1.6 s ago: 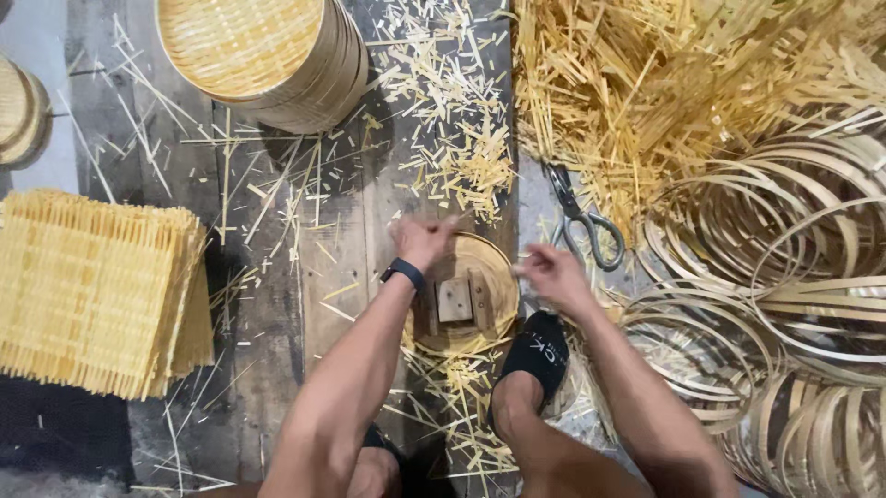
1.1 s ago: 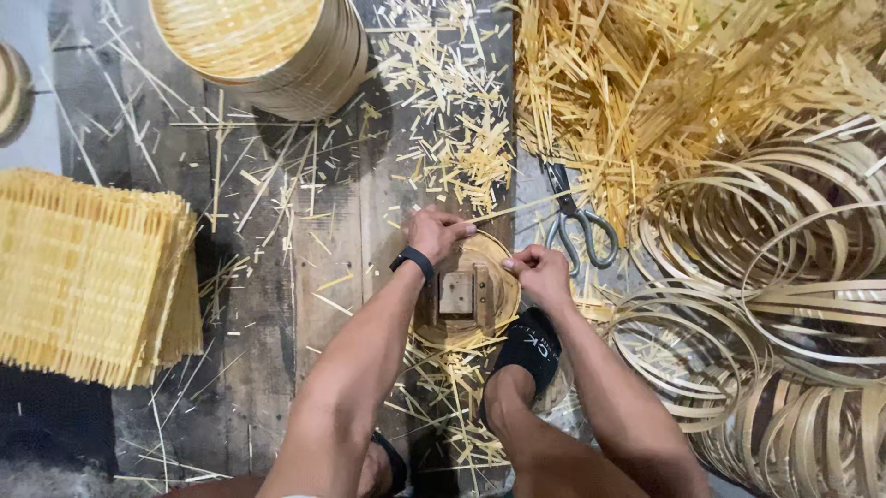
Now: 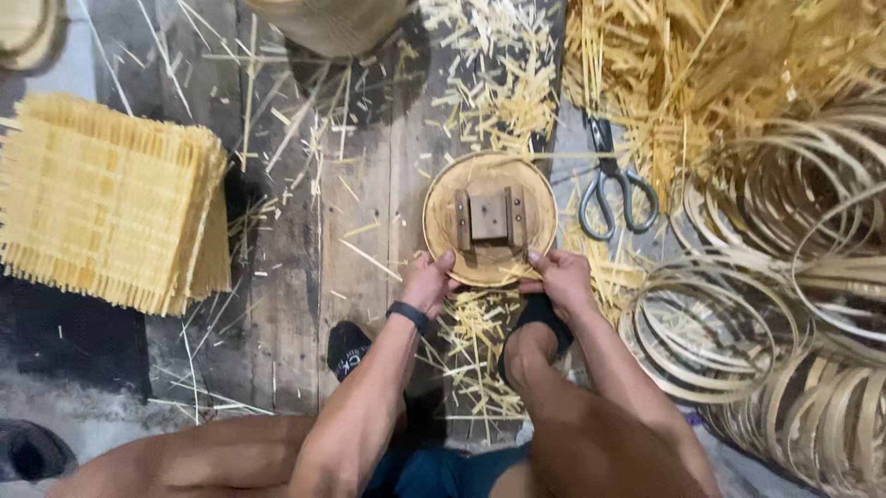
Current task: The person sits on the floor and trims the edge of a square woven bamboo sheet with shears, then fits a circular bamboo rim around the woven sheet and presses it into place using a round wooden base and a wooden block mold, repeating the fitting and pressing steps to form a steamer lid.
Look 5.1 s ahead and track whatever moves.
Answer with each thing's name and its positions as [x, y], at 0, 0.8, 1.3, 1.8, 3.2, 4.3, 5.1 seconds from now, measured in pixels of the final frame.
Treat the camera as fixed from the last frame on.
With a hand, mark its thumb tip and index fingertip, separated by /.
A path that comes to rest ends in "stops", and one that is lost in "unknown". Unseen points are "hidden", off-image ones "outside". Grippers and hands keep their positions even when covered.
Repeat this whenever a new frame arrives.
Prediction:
round wooden mold with block handle: [490, 219] [519, 245] [542, 261] [529, 257] [474, 198] hidden hidden
round woven bamboo lid: [490, 220] [479, 216] [420, 198] outside outside stops
woven bamboo sheet: [100, 201] [100, 201] [100, 201] [100, 201] [100, 201] [452, 206] [428, 211]
circular bamboo rim: [856, 263] [856, 263] [856, 263] hidden hidden hidden outside
left hand: [454, 252]/[458, 249] [442, 191]/[448, 188] [477, 252]/[461, 202] [370, 89]/[383, 72] [420, 174]/[419, 162] [457, 293]/[476, 265] [374, 215]/[359, 202]
right hand: [533, 254]/[528, 261] [550, 250]/[543, 220] [586, 277]/[560, 255] [570, 275]/[557, 249] [557, 191]/[522, 183] [541, 202]/[529, 202] [734, 250]/[767, 248]

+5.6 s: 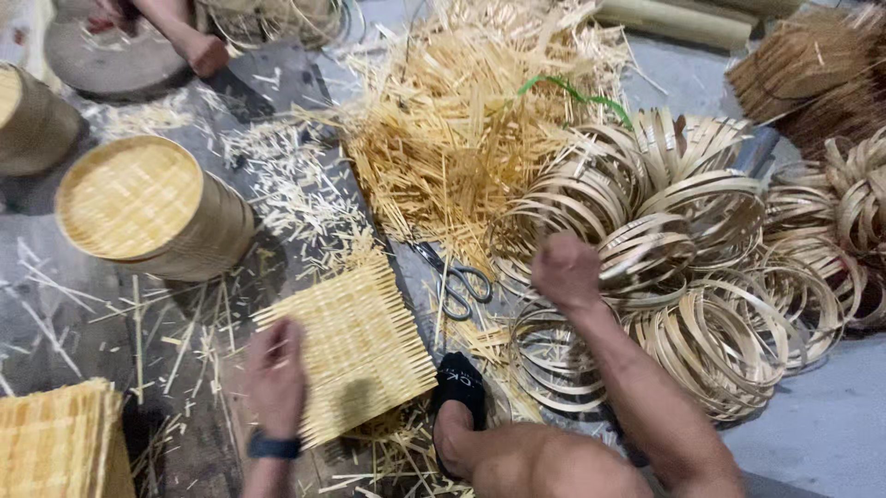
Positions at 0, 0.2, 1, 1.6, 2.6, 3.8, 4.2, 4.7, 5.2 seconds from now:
circular bamboo rim: [501, 222] [437, 213] [410, 460] [341, 362] [344, 360] [351, 333] [351, 341] stops
left hand: [301, 330]/[291, 317] [396, 287]/[399, 267] [250, 338]/[297, 395] [232, 320]/[255, 342] [254, 316]/[264, 343] [291, 342]/[284, 334] [299, 359]/[282, 355] [294, 355]/[285, 365] [292, 355]/[284, 356]
right hand: [541, 242]/[546, 260] [430, 318]/[438, 314] [300, 414]/[297, 402] [380, 260]/[375, 293] [383, 266]/[395, 294] [396, 303]/[400, 293] [398, 313]/[402, 305] [397, 311]/[407, 300] [400, 316]/[403, 307]

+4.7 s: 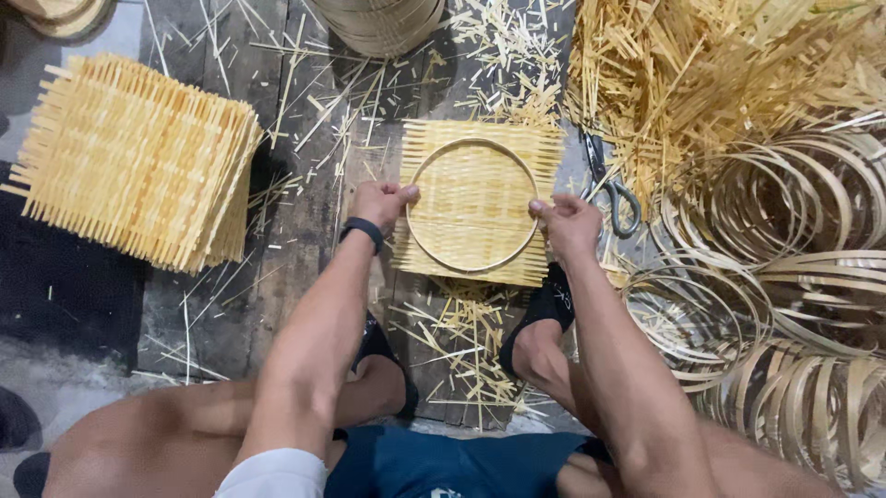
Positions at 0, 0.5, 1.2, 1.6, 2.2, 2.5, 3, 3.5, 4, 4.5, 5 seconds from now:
woven bamboo sheet: [476, 202] [476, 202] [476, 202] [487, 196] [479, 205] [480, 208] [481, 207] [483, 217] [462, 224] [469, 218] [500, 202]
circular bamboo rim: [472, 205] [475, 208] [478, 209] [484, 211] [479, 206] [480, 209] [481, 208] [483, 218] [462, 225] [468, 218] [499, 204]
left hand: [417, 190]/[404, 194] [417, 190]/[409, 186] [419, 189]/[413, 185] [484, 147]/[484, 136] [484, 142]/[482, 142] [486, 137]/[475, 149] [490, 135]/[476, 149] [485, 147]/[473, 159] [423, 184]/[415, 180] [434, 167]/[410, 147] [463, 223]/[463, 236]
right hand: [534, 204]/[549, 198] [536, 212]/[544, 204] [539, 211]/[545, 208] [441, 269]/[456, 207] [503, 152]/[504, 137] [508, 148]/[507, 148] [512, 140]/[509, 167] [516, 152]/[517, 181] [427, 161]/[456, 167] [439, 148]/[453, 116] [649, 215]/[658, 221]

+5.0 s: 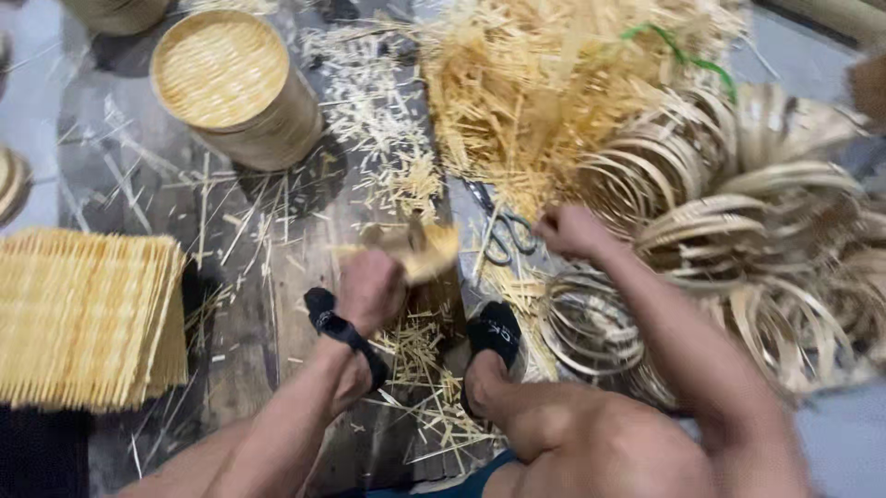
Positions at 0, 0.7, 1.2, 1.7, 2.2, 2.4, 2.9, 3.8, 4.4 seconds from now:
round wooden mold with block handle: [413, 259] [396, 247] [397, 268] [387, 268] [390, 274] [391, 258] [413, 273] [407, 288] [408, 274]
woven bamboo sheet: [410, 252] [395, 252] [397, 273] [388, 274] [391, 279] [392, 263] [411, 276] [404, 289] [407, 275]
circular bamboo rim: [410, 255] [394, 249] [396, 271] [386, 271] [389, 277] [390, 261] [411, 275] [404, 289] [407, 275]
large metal shears: [496, 216] [503, 244] [482, 235] [465, 230] [480, 236] [489, 262] [461, 253] [468, 254] [456, 245]
left hand: [384, 280]/[387, 291] [427, 277]/[377, 228] [415, 299]/[383, 243] [415, 289]/[391, 241] [421, 294]/[391, 252] [427, 271]/[367, 239] [435, 299]/[388, 245] [421, 316]/[418, 252] [432, 302]/[392, 250]
right hand: [528, 225]/[540, 228] [501, 280]/[505, 279] [460, 264]/[463, 265] [457, 262]/[468, 269] [470, 261]/[492, 273] [488, 281]/[511, 266] [485, 266]/[502, 251] [488, 261]/[488, 244] [482, 262]/[489, 239]

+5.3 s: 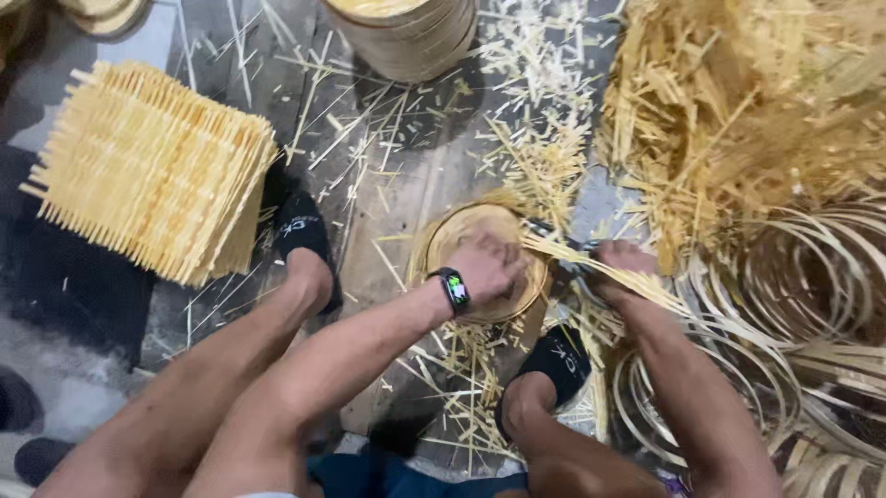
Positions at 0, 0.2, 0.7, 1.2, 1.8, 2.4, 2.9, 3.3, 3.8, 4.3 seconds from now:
round wooden mold with block handle: [482, 260] [475, 251] [481, 248] [489, 258] [486, 261] [487, 261] [487, 271] [486, 272] [487, 271] [488, 291]
woven bamboo sheet: [480, 260] [474, 251] [481, 250] [487, 257] [486, 261] [487, 261] [487, 271] [486, 272] [487, 271] [488, 291]
circular bamboo rim: [480, 260] [474, 251] [481, 250] [487, 257] [486, 261] [487, 261] [487, 271] [486, 272] [487, 271] [488, 291]
large metal shears: [568, 253] [576, 248] [577, 248] [566, 245] [567, 245] [579, 248] [557, 242] [577, 247] [561, 243] [654, 246]
left hand: [509, 277]/[532, 255] [532, 289]/[559, 267] [513, 278]/[508, 242] [500, 301]/[517, 270] [488, 314]/[510, 280] [495, 301]/[518, 244] [495, 294]/[529, 278] [490, 299]/[521, 291] [491, 304]/[519, 290] [492, 238]/[471, 210]
right hand: [589, 269]/[601, 253] [588, 276]/[617, 244] [587, 267]/[608, 253] [588, 283]/[614, 242] [603, 255]/[603, 241] [588, 257]/[612, 243] [585, 272]/[605, 248] [613, 260]/[624, 253] [590, 265]/[604, 246] [610, 271]/[661, 248]

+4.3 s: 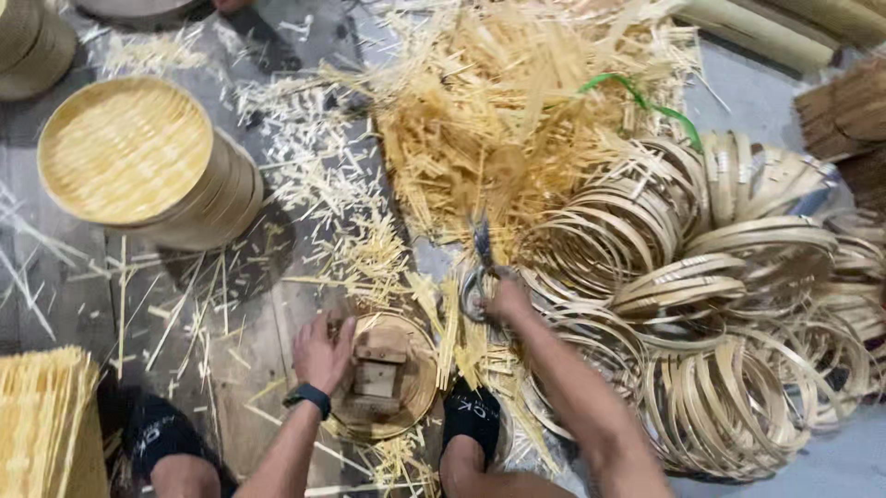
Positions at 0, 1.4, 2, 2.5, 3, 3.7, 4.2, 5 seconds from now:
round wooden mold with block handle: [379, 373] [384, 388] [372, 360] [363, 346] [390, 342] [443, 343] [440, 344] [432, 349]
woven bamboo sheet: [379, 373] [384, 388] [371, 360] [361, 345] [378, 334] [330, 342] [336, 298] [137, 123]
circular bamboo rim: [379, 373] [384, 388] [371, 360] [361, 345] [381, 334] [330, 342] [336, 298] [137, 123]
left hand: [358, 326]/[331, 311] [341, 364]/[332, 363] [338, 396]/[347, 391] [329, 386]/[327, 394] [346, 334]/[351, 321] [391, 365]/[379, 342] [346, 362]/[351, 341] [168, 198]/[179, 188]
right hand: [467, 301]/[494, 264] [429, 367]/[429, 364] [416, 376]/[415, 379] [413, 358]/[424, 340] [390, 359]/[413, 326] [474, 353]/[458, 340] [471, 353]/[460, 330] [464, 356]/[462, 322]

